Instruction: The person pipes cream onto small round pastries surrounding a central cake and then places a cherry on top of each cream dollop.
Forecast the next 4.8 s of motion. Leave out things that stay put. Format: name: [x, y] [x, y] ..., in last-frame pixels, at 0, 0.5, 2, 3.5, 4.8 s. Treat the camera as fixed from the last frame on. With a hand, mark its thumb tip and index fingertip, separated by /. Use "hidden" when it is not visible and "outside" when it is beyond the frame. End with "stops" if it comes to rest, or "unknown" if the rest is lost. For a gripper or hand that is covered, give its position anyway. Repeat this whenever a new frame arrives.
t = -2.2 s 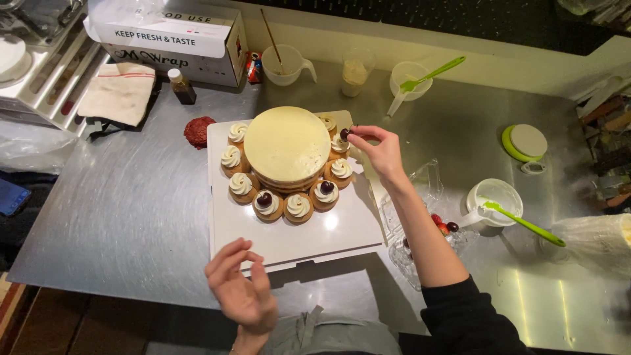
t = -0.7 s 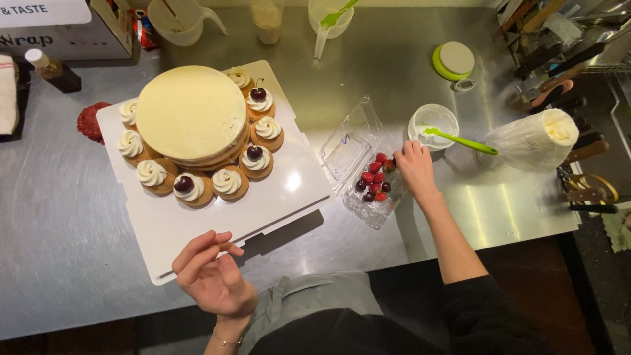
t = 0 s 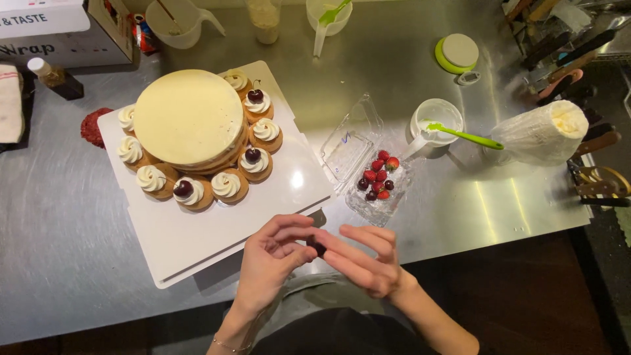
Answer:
dark cherry with stem: [317, 246] [289, 213] [288, 215] [133, 257] [82, 224]
dark cherry with stem: hidden hidden hidden [86, 137] [115, 143]
left hand: [317, 249]/[311, 225] [291, 223]/[274, 205] [292, 224]/[287, 205] [135, 267]/[127, 247] [86, 232]/[73, 225]
right hand: [332, 256]/[338, 246] [356, 185]/[377, 191] [358, 184]/[380, 193] [91, 152]/[81, 131] [119, 151]/[116, 135]

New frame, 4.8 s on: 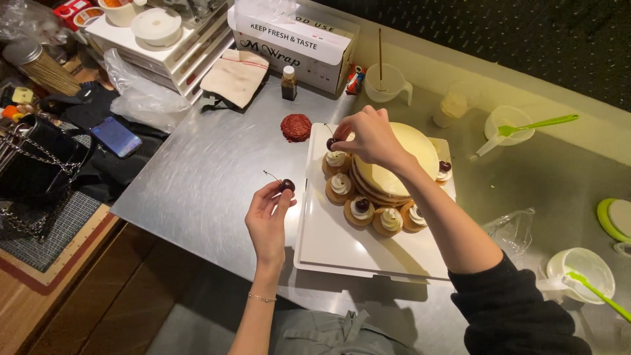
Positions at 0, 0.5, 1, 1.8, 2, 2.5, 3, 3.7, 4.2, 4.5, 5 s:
dark cherry with stem: [287, 185] [291, 187] [289, 188] [513, 304] [507, 311] [494, 326] [494, 342] stops
red strawberry: hidden hidden hidden hidden hidden [540, 323] [540, 323] [562, 322] outside outside outside
left hand: [290, 193]/[280, 182] [294, 194]/[283, 184] [292, 196]/[282, 186] [449, 339]/[446, 315] [439, 348]/[438, 339] [464, 267]/[444, 258] [474, 313]/[450, 289] [509, 337]/[507, 329] outside [609, 322]/[610, 312] [565, 254]/[563, 253]
right hand: [333, 151]/[337, 139] [338, 157]/[340, 144] [342, 151]/[342, 130] [508, 305]/[520, 294] [490, 300]/[503, 292] [504, 334]/[499, 327] outside [519, 316]/[525, 308] outside [620, 331]/[621, 311] [593, 264]/[590, 247]

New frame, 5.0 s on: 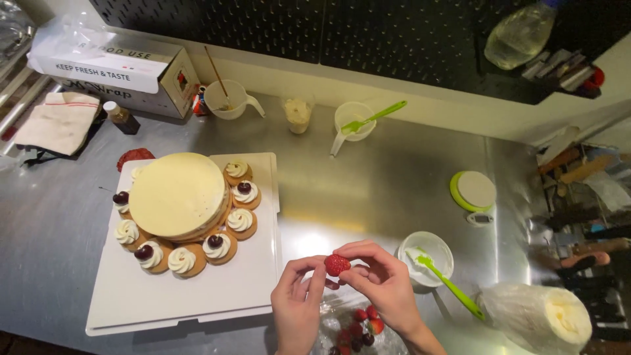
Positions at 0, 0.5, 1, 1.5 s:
red strawberry: [336, 264] [312, 300] [204, 336] [5, 344]
clear plastic clamshell fruit box: [355, 320] [355, 320] [344, 275] [366, 185]
left hand: [322, 268]/[324, 266] [304, 286]/[307, 287] [198, 330]/[206, 321] [4, 345]/[36, 328]
right hand: [340, 275]/[338, 257] [358, 308]/[354, 285] [358, 317]/[343, 304] [313, 167]/[312, 159]

